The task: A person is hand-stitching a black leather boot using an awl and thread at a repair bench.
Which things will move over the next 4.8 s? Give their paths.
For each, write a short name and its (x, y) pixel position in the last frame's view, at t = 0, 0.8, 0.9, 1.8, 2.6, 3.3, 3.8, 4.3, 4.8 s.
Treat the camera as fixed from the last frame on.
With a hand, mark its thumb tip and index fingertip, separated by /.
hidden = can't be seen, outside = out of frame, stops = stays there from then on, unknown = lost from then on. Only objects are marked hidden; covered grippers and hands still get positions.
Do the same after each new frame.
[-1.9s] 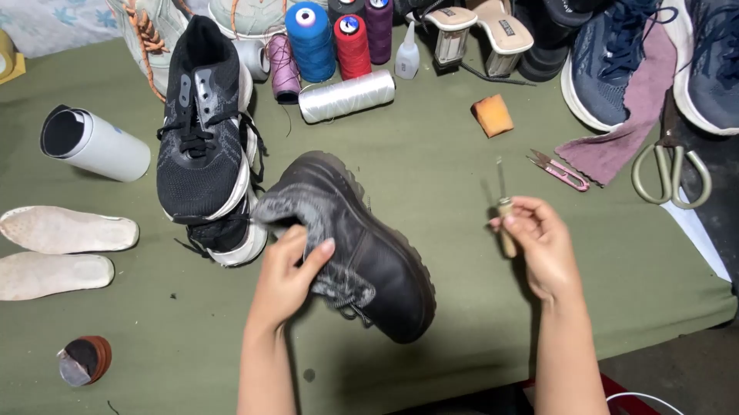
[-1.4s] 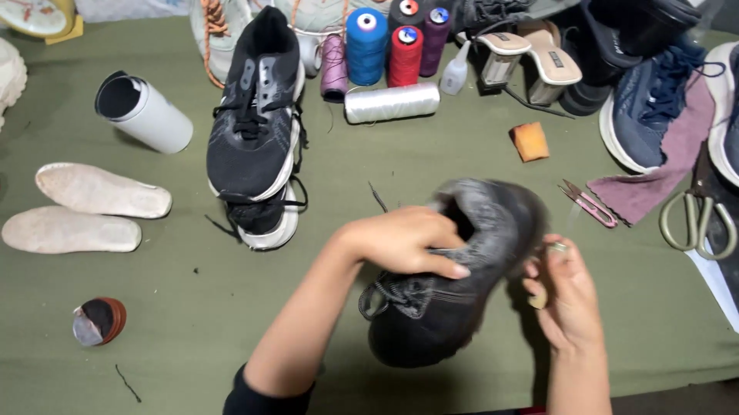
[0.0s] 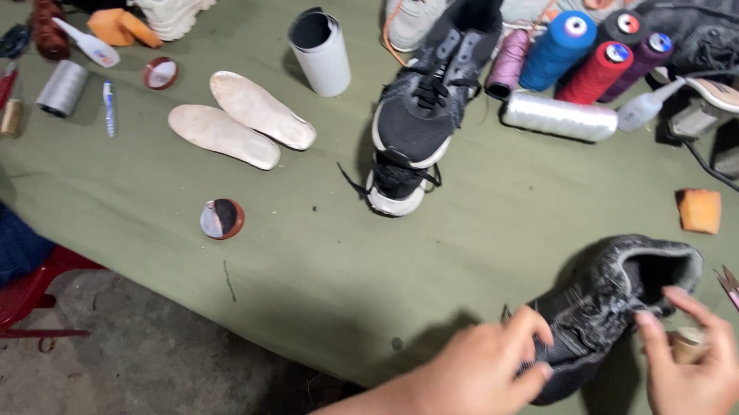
black leather boot: (600, 314) (575, 225) (565, 208) (549, 213) (538, 215) (513, 218) (518, 219) (541, 218) (541, 218)
wooden-handled awl: (689, 342) (646, 238) (641, 227) (634, 286) (599, 271) (591, 273) stops
left hand: (544, 373)/(541, 340) (453, 367)/(455, 351) (446, 360)/(449, 355) (386, 365)/(373, 361) unknown
right hand: (645, 312)/(676, 298) (620, 217)/(622, 224) (604, 204)/(607, 216) (606, 284)/(631, 268) (572, 289)/(585, 266) (563, 292)/(576, 273) (566, 290)/(576, 272) stops

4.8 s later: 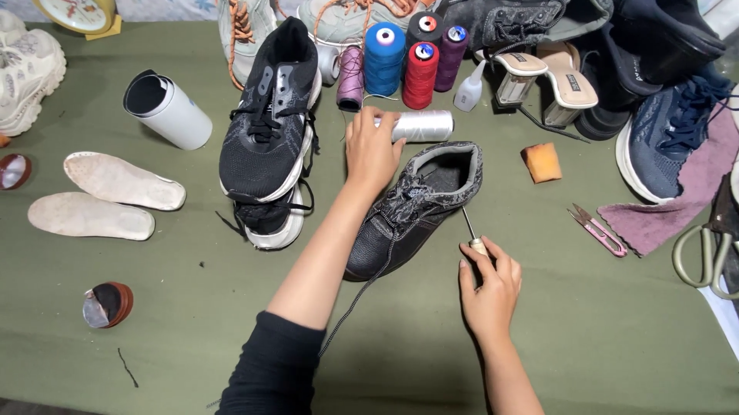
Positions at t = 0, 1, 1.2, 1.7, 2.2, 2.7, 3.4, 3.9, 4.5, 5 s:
white thread spool: (410, 127) (410, 127) (410, 127) (410, 127) (409, 129) (379, 130) (411, 133) stops
left hand: (399, 142)/(394, 119) (296, 151)/(247, 111) (295, 159)/(254, 105) (394, 150)/(391, 109) (407, 150)/(386, 128) (383, 136)/(381, 152) (409, 152)/(393, 126) (409, 140)/(388, 91) (383, 157)/(365, 129) (376, 175)/(372, 183)

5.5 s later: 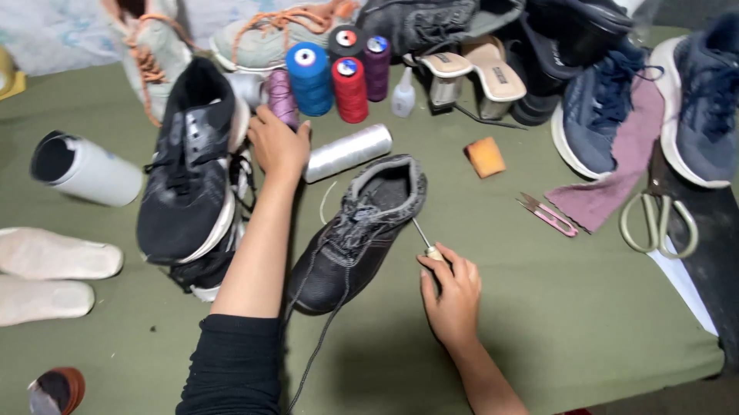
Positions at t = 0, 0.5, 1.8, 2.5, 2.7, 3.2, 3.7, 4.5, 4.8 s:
pink thread spool: (282, 98) (278, 104) (292, 145) (279, 158) stops
left hand: (306, 125)/(270, 116) (279, 117)/(262, 118) (305, 156)/(280, 132) (361, 248)/(324, 200) (374, 308)/(333, 258) (385, 364)/(350, 313) (384, 364)/(385, 330) (387, 373)/(364, 326) (352, 377)/(318, 335)
right hand: (425, 274)/(419, 260) (427, 273)/(420, 261) (435, 270)/(431, 256) (436, 270)/(438, 241) stops

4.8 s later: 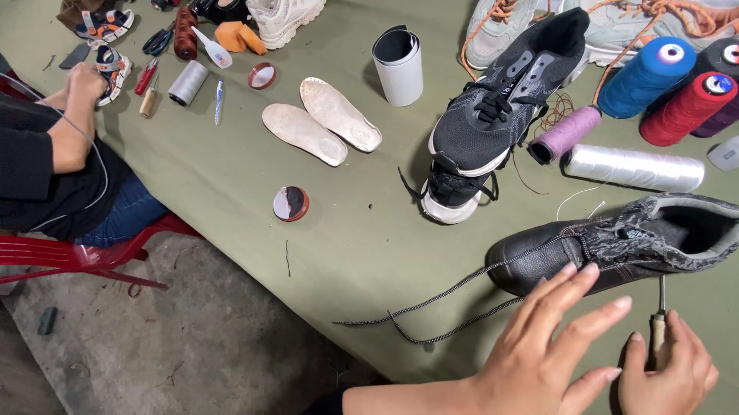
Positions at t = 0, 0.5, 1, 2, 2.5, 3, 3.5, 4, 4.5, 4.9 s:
left hand: (612, 362)/(619, 304) (422, 152)/(344, 121) (568, 340)/(571, 296) (511, 222)/(444, 178) (484, 216)/(414, 176) (393, 174)/(323, 146) (403, 190)/(335, 160) (575, 311)/(536, 239) (564, 319)/(542, 249) (558, 296)/(545, 274)

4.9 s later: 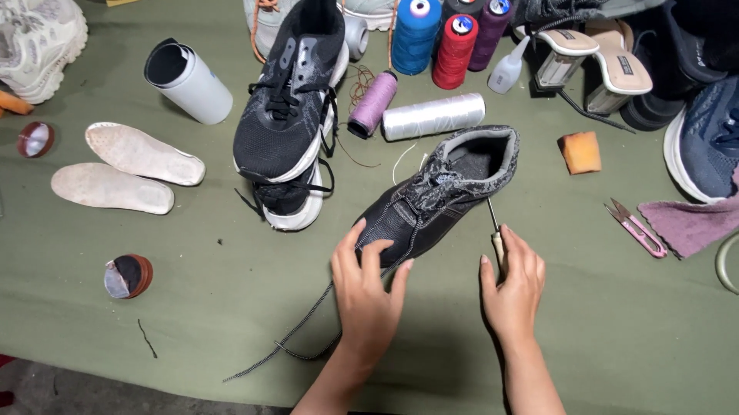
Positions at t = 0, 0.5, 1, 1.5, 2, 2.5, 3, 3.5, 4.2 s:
left hand: (404, 258)/(386, 244) (360, 287)/(342, 273) (312, 311)/(301, 278) (164, 310)/(166, 293) (80, 346)/(93, 331) (203, 396)/(231, 366) (332, 372)/(323, 327) (21, 192)/(34, 197) (74, 149)/(59, 152)
right hand: (489, 260)/(504, 229) (450, 272)/(465, 242) (397, 286)/(393, 276) (390, 278)/(390, 274) (317, 386)/(302, 392) outside (386, 345)/(391, 326) (480, 264)/(488, 247) (474, 280)/(487, 260)

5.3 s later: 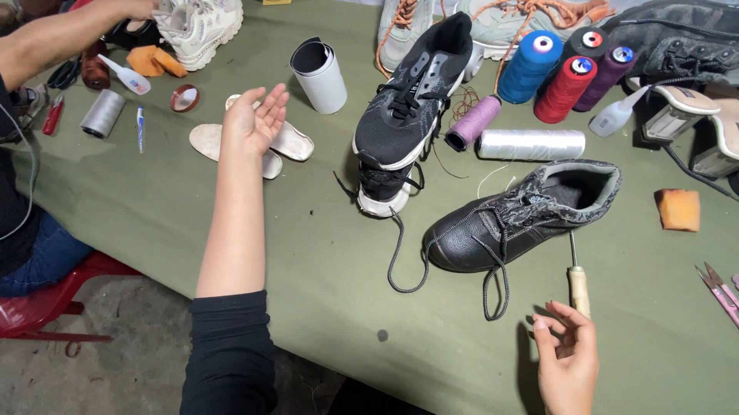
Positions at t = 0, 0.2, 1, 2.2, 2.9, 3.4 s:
tangle of black thread: hidden hidden hidden hidden (224, 160) (442, 287)
left hand: (265, 94)/(265, 92) (261, 99)/(259, 96) (140, 96)/(164, 116) (97, 154)/(125, 134) (243, 188)/(243, 209) (392, 248)/(379, 209)
right hand: (542, 323)/(555, 308) (541, 323)/(555, 308) (551, 329)/(570, 315) (549, 328)/(565, 313) (537, 308)/(549, 290) (584, 308)/(601, 275)

